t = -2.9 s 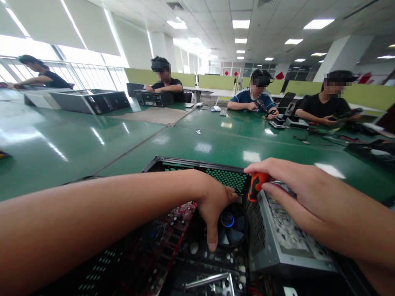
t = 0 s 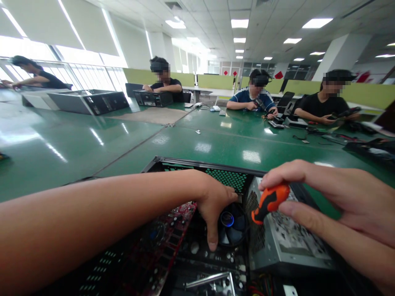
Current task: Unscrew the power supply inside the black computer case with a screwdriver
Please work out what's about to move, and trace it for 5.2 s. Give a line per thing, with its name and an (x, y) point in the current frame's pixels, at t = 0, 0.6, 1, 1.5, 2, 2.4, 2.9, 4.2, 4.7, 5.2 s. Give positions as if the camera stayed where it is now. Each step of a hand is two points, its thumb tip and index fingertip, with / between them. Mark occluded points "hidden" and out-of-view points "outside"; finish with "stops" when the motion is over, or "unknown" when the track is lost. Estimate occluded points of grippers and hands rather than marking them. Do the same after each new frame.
orange and black screwdriver: (264, 208) (264, 189) (264, 190) (262, 192) (263, 192) (262, 211) (257, 222) (276, 256) (273, 244) (273, 181)
left hand: (213, 247)/(243, 203) (211, 244)/(242, 203) (215, 249)/(246, 204) (214, 246)/(244, 202) (215, 246)/(246, 201) (216, 249)/(246, 205) (213, 247)/(240, 220) (217, 259)/(246, 208) (217, 254)/(245, 211) (216, 244)/(246, 204)
right hand: (283, 206)/(260, 195) (277, 186)/(261, 177) (275, 185)/(256, 176) (272, 188)/(254, 179) (272, 190)/(250, 177) (273, 193)/(257, 192) (274, 213)/(255, 205) (292, 281)/(277, 264) (285, 255)/(273, 244) (296, 179)/(279, 152)

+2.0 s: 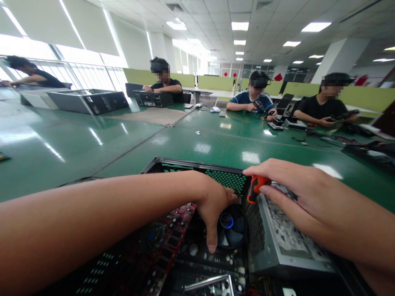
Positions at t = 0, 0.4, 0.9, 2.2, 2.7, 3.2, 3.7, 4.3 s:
orange and black screwdriver: (254, 192) (252, 209) (245, 219) (262, 250) (260, 239) (262, 181) (260, 187) (259, 194)
left hand: (209, 243)/(241, 201) (210, 246)/(241, 205) (207, 244)/(235, 219) (211, 255)/(241, 208) (211, 251)/(240, 211) (210, 242)/(241, 203) (211, 243)/(240, 203) (212, 245)/(241, 203)
right hand: (262, 190)/(243, 177) (261, 193)/(247, 191) (261, 210)/(245, 204) (275, 271)/(262, 257) (271, 249)/(260, 239) (283, 179)/(268, 155) (268, 180)/(254, 170) (257, 194)/(263, 188)

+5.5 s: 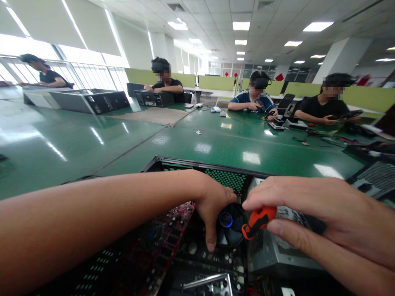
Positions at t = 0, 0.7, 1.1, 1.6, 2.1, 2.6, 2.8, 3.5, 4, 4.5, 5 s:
orange and black screwdriver: (254, 226) (252, 227) (261, 243) (267, 189) (260, 187) (260, 188) (259, 189) (261, 194) (264, 201) (255, 203) (255, 204)
left hand: (209, 244)/(239, 203) (210, 248)/(238, 214) (212, 247)/(243, 211) (208, 242)/(240, 201) (210, 244)/(241, 201) (211, 246)/(241, 202) (212, 244)/(242, 200) (211, 242)/(241, 200) (211, 241)/(241, 203) (215, 230)/(237, 209) (216, 229)/(242, 202)
right hand: (270, 224)/(244, 209) (263, 231)/(247, 219) (267, 254)/(269, 242) (287, 192)/(266, 174) (269, 183)/(251, 173) (269, 183)/(250, 170) (267, 183)/(249, 172) (265, 191)/(256, 184) (283, 197)/(257, 178) (271, 199)/(245, 191) (266, 202)/(243, 197)

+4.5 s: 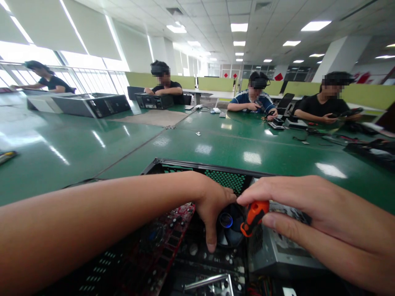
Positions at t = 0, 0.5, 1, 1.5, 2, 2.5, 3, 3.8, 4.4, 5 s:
orange and black screwdriver: (251, 222) (251, 222) (251, 197) (258, 202) (257, 202) (256, 207) (257, 208) (251, 251) (253, 254) (250, 257)
left hand: (210, 245)/(236, 218) (212, 245)/(240, 211) (199, 262)/(236, 212) (204, 265)/(239, 212) (204, 267)/(240, 212) (206, 267)/(242, 210) (206, 266)/(241, 211) (206, 263)/(239, 222) (205, 272)/(240, 228) (202, 265)/(238, 220)
right hand: (269, 217)/(239, 209) (263, 220)/(238, 214) (266, 194)/(244, 180) (264, 196)/(243, 181) (264, 195)/(241, 179) (258, 205)/(248, 197) (261, 206)/(254, 197) (274, 245)/(233, 225) (264, 255)/(245, 242) (272, 248)/(233, 246)

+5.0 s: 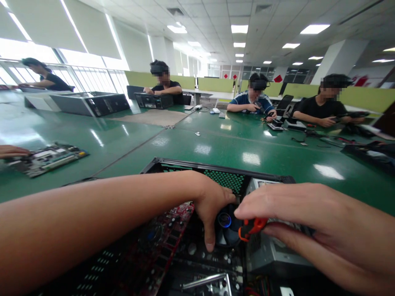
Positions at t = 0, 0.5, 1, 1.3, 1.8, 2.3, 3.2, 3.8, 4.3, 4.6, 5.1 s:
orange and black screwdriver: (249, 229) (256, 188) (255, 191) (256, 190) (255, 192) (256, 196) (250, 230) (246, 229) (247, 226) (251, 230) (257, 192)
left hand: (207, 246)/(238, 211) (207, 245)/(240, 205) (211, 246)/(241, 205) (213, 246)/(241, 205) (213, 247)/(242, 205) (216, 258)/(242, 205) (208, 246)/(235, 218) (208, 250)/(233, 227) (211, 246)/(235, 226) (211, 248)/(235, 227) (210, 251)/(241, 210)
right hand: (267, 224)/(235, 221) (268, 183)/(246, 170) (263, 185)/(243, 174) (265, 185)/(244, 173) (263, 187)/(243, 175) (259, 197)/(252, 192) (270, 225)/(244, 219) (264, 226)/(236, 223) (262, 227)/(233, 224) (262, 234)/(244, 231) (268, 190)/(245, 177)

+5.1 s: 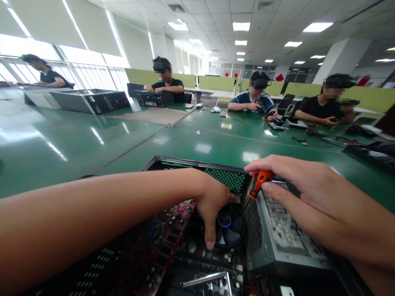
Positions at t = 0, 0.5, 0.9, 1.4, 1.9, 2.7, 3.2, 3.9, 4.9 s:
orange and black screwdriver: (256, 187) (253, 190) (252, 192) (253, 190) (252, 209) (251, 218) (246, 201) (250, 189) (254, 195)
left hand: (208, 245)/(240, 207) (210, 245)/(241, 208) (208, 245)/(240, 210) (210, 241)/(242, 208) (209, 240)/(237, 213) (211, 241)/(235, 221) (208, 236)/(237, 208) (206, 243)/(240, 206) (210, 240)/(240, 201)
right hand: (267, 184)/(244, 171) (262, 189)/(239, 177) (260, 188)/(241, 177) (261, 188)/(239, 174) (266, 196)/(245, 187) (253, 221)/(243, 214) (262, 199)/(239, 189) (258, 187)/(240, 175) (259, 194)/(245, 188)

